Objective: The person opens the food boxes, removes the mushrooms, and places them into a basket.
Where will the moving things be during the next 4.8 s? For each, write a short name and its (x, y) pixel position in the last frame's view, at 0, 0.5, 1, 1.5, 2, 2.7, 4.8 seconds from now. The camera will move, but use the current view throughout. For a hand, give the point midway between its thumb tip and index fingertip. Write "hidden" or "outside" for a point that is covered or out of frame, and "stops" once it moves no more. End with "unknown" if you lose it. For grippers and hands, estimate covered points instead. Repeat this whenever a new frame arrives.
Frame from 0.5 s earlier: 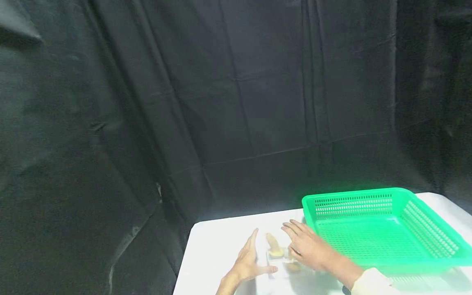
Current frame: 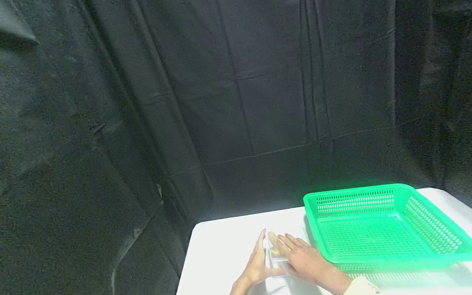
right hand: (288, 246) (289, 244) (293, 246) (292, 242) (295, 212) (297, 224) unknown

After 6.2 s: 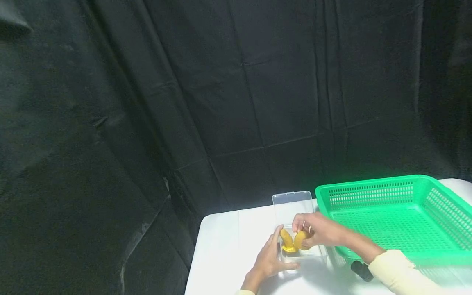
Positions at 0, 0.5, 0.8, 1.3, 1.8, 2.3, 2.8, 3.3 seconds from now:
yellow mushroom: (302, 238) (337, 212) (351, 229) (357, 243) (362, 243) (368, 243) stops
right hand: (304, 235) (338, 211) (350, 223) (353, 236) unknown

